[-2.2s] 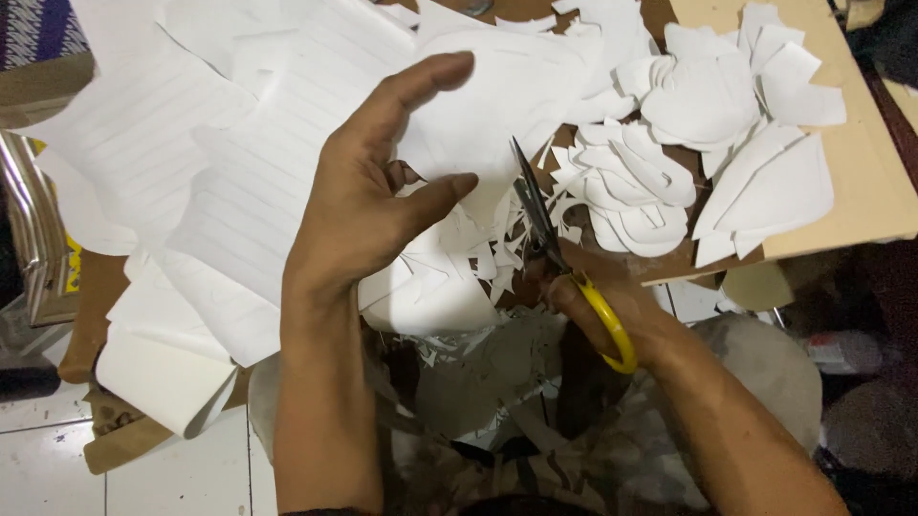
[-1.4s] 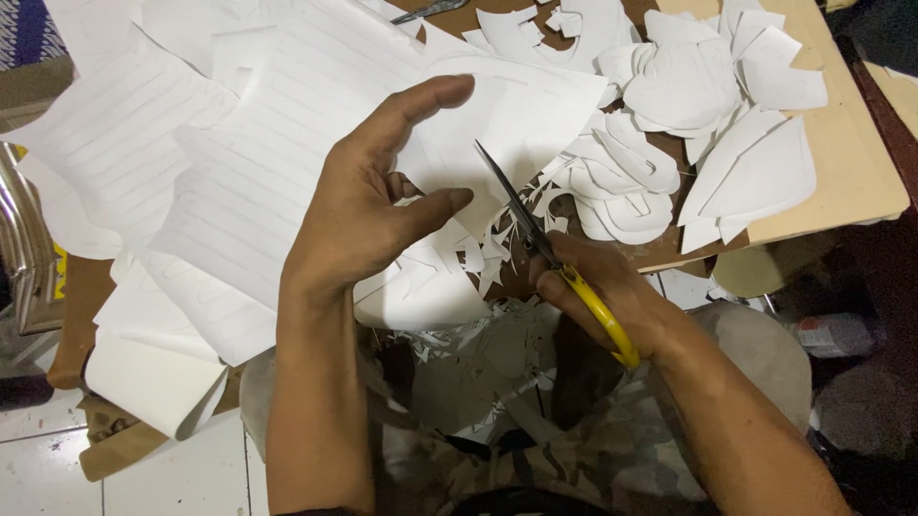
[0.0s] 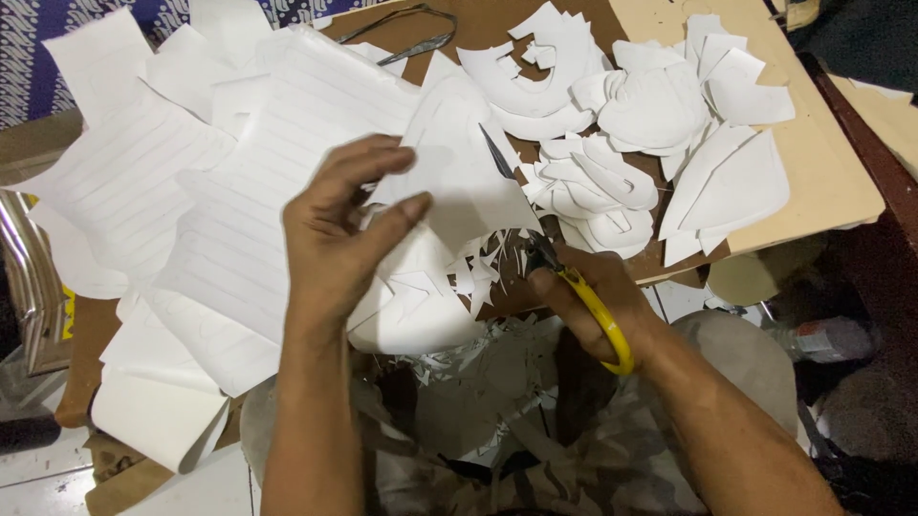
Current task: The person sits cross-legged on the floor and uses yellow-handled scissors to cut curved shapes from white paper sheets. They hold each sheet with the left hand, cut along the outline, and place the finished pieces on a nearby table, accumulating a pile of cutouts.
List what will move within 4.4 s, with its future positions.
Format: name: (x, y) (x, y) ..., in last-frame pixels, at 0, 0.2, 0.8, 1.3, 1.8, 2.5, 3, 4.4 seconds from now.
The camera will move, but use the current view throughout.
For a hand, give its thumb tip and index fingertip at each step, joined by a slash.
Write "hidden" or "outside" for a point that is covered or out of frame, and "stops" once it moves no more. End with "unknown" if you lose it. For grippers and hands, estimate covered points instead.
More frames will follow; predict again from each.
yellow-handled scissors: (549, 257) (540, 269) (571, 276) (581, 299) (567, 281) (613, 182) (523, 230) (489, 249)
small white paper piece with curved outline: (456, 161) (445, 200) (502, 238) (531, 238) (551, 209) (515, 174) (399, 146) (343, 143)
left hand: (425, 205)/(407, 161) (415, 201)/(400, 164) (458, 220)/(457, 189) (459, 217)/(454, 182) (472, 220)/(456, 190) (539, 239)/(499, 227) (456, 195)/(429, 154) (430, 192)/(385, 159)
right hand: (531, 276)/(547, 295) (528, 289)/(543, 307) (535, 290)/(537, 305) (541, 295)/(534, 319) (532, 254)/(527, 281) (549, 209)/(559, 222) (517, 240)/(496, 244) (478, 265)/(468, 285)

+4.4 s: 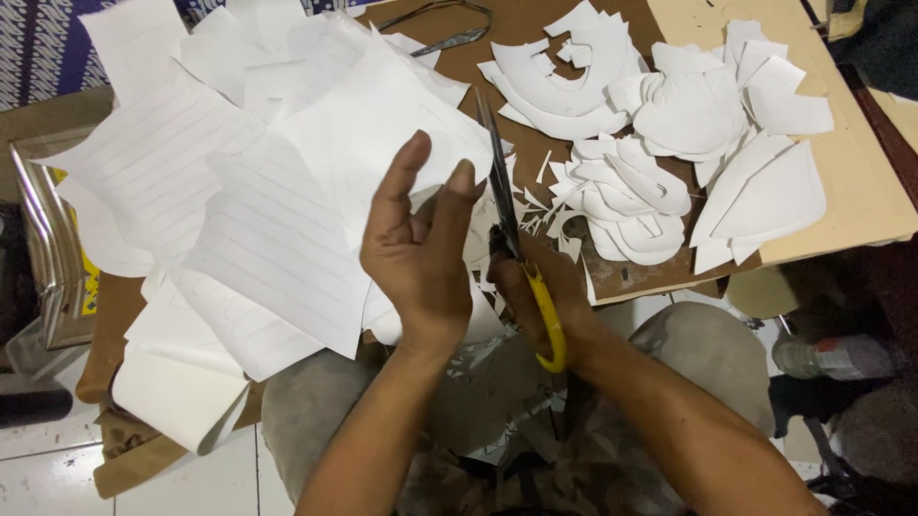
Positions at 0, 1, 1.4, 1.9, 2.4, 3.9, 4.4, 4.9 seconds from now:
yellow-handled scissors: (515, 244) (527, 243) (543, 235) (553, 234) (564, 223) (547, 263) (537, 267) (543, 260)
small white paper piece with curved outline: (380, 129) (400, 116) (439, 137) (458, 139) (461, 132) (439, 180) (431, 184) (458, 211)
left hand: (463, 182)/(419, 147) (466, 183)/(435, 135) (488, 197)/(462, 145) (502, 206)/(480, 150) (495, 213)/(486, 156) (456, 213)/(451, 174) (435, 198)/(421, 160) (461, 225)/(456, 176)
right hand: (504, 259)/(491, 279) (508, 260)/(517, 279) (525, 255)/(508, 236) (543, 249)/(527, 258) (546, 222)/(548, 251) (532, 278)/(538, 287) (520, 292)/(516, 273) (526, 277)/(522, 270)

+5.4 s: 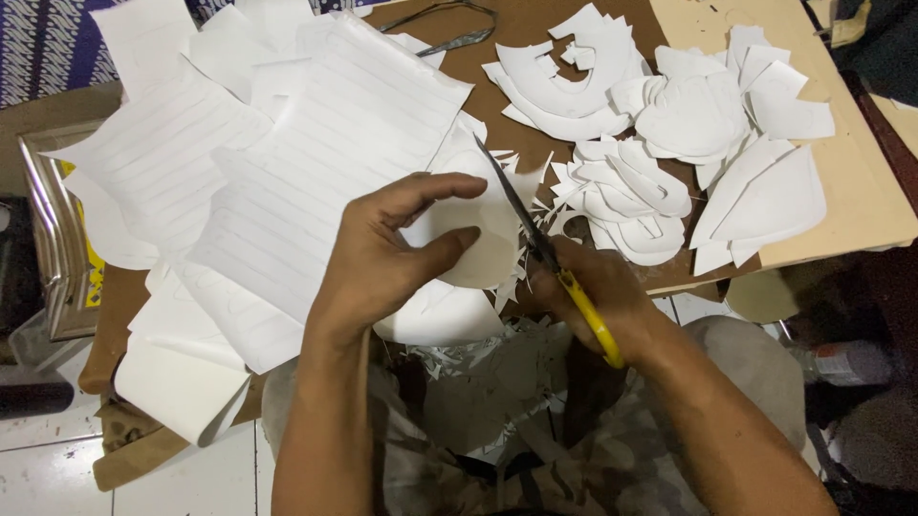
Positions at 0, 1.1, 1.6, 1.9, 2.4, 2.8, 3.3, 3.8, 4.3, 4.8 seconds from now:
yellow-handled scissors: (552, 258) (655, 174) (501, 238) (479, 255) (495, 241) (504, 243) (519, 252) (513, 255) (516, 252) (574, 232)
small white paper piece with curved outline: (476, 222) (548, 163) (368, 147) (356, 155) (394, 162) (390, 155) (376, 129) (381, 130) (375, 124) (453, 165)
left hand: (467, 236)/(477, 188) (536, 229)/(519, 189) (412, 178)/(373, 173) (404, 186)/(362, 188) (438, 196)/(404, 200) (427, 189)/(389, 196) (401, 179)/(322, 157) (446, 191)/(412, 158) (439, 187)/(409, 152) (444, 211)/(427, 140)
right hand: (530, 274)/(547, 286) (580, 192)/(589, 214) (507, 230)/(468, 246) (479, 256)/(447, 260) (494, 242)/(463, 257) (497, 256)/(475, 278) (502, 268)/(518, 287) (493, 274)/(494, 279) (498, 266)/(517, 289) (568, 227)/(570, 275)

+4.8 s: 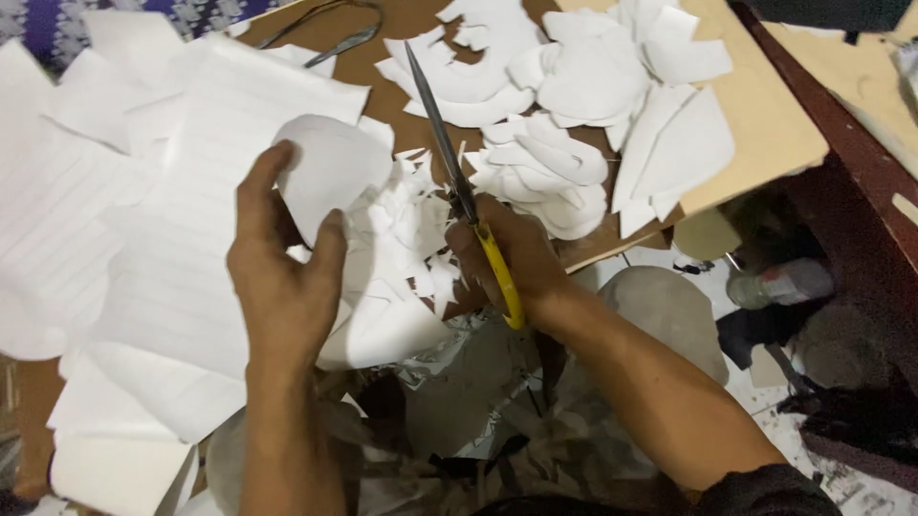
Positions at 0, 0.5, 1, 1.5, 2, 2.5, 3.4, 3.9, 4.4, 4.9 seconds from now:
yellow-handled scissors: (472, 212) (673, 167) (859, 162) (735, 145) (612, 134) (504, 114) (459, 151) (469, 154) (448, 145) (455, 154)
small white paper piece with curved outline: (333, 169) (412, 221) (532, 240) (531, 163) hidden hidden hidden hidden hidden hidden
large white sheet with pencil lines: (215, 208) (215, 208) (215, 208) (215, 208) (215, 208) (215, 208) (312, 192) (334, 195) (167, 207) (126, 204)
left hand: (328, 220)/(286, 150) (386, 214)/(373, 199) (529, 205)/(513, 187) (491, 143)/(473, 90) (302, 276)/(250, 247) (378, 314)/(357, 274) (225, 205)/(182, 198) (265, 209)/(160, 184) (48, 241)/(46, 262) (206, 198)/(163, 164)
right hand: (467, 208)/(477, 256) (649, 189)/(615, 226) (858, 183)/(752, 203) (712, 157)/(663, 199) (567, 167)/(582, 165) (471, 146)/(483, 165) (440, 184)/(451, 189) (460, 173)/(460, 169) (431, 179)/(442, 188) (435, 188)/(442, 186)

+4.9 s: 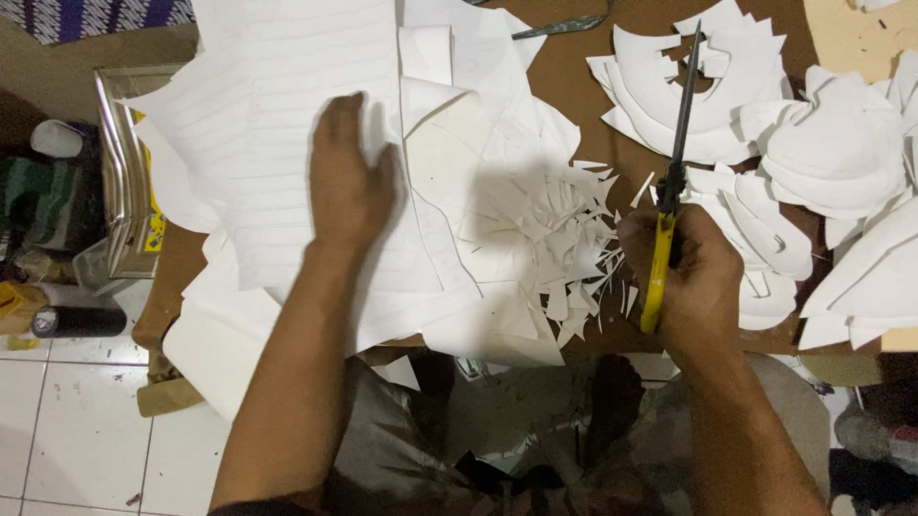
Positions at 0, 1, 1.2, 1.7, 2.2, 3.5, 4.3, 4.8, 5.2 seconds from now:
yellow-handled scissors: (670, 198) (668, 210) (669, 209) (669, 210) (668, 207) (809, 190) (748, 235) (705, 266) (689, 255)
large white sheet with pencil lines: (308, 122) (306, 152) (305, 149) (295, 154) (281, 169) (305, 151) stops
folded white sheet with traced curves: (427, 60) (427, 60) (427, 60) (432, 62) (418, 64) (593, 251) (552, 270) (668, 279) (629, 231)
left hand: (380, 142)/(357, 96) (414, 154)/(411, 139) (403, 159)/(405, 139) (413, 135)/(396, 109) (461, 101)/(385, 46) (470, 262)/(489, 230) (502, 350)/(482, 347) (543, 307)/(536, 235) (514, 262)/(502, 190)
right hand: (629, 226)/(634, 224) (630, 234)/(641, 232) (633, 236)/(642, 233) (629, 237)/(643, 232) (632, 237)/(637, 231) (793, 220)/(770, 224) (713, 267)/(731, 280) (696, 313)/(688, 310) (673, 299)/(672, 289)

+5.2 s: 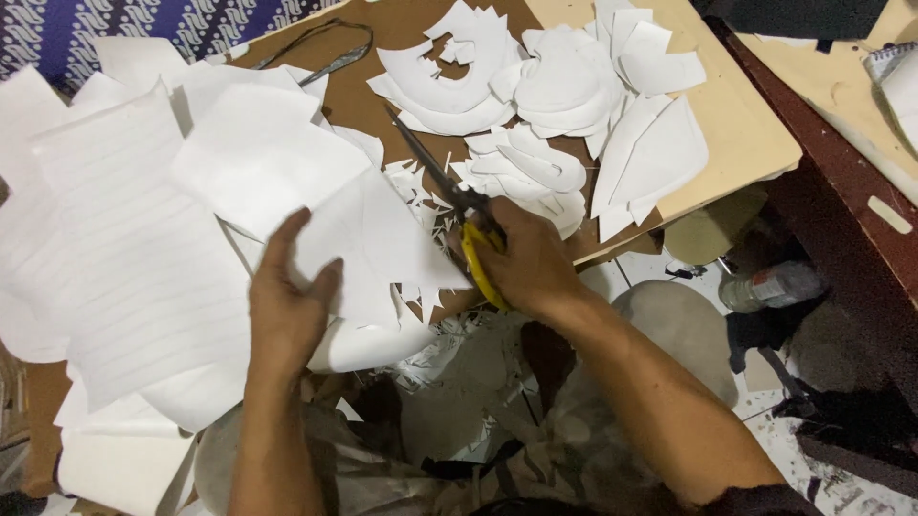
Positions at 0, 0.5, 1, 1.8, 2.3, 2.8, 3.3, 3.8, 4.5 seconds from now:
yellow-handled scissors: (465, 205) (419, 218) (478, 191) (420, 222) (469, 202) (424, 298) (428, 288) (421, 284) (417, 294)
folded white sheet with traced curves: (316, 201) (317, 229) (326, 234) (318, 233) (286, 194) (219, 171) (292, 176) (283, 184) (270, 218)
left hand: (334, 267)/(299, 211) (319, 291)/(315, 256) (327, 278)/(263, 252) (341, 284)/(324, 272) (291, 216)/(215, 164) (229, 216)/(151, 166) (300, 230)/(227, 177) (323, 246)/(267, 186) (303, 244)/(262, 188)
right hand: (465, 243)/(470, 237) (427, 254)/(432, 239) (489, 236)/(499, 220) (433, 259)/(441, 240) (445, 237)/(466, 235) (429, 316)/(416, 318) (434, 308)/(408, 301) (419, 309)/(411, 308) (421, 331)/(432, 330)

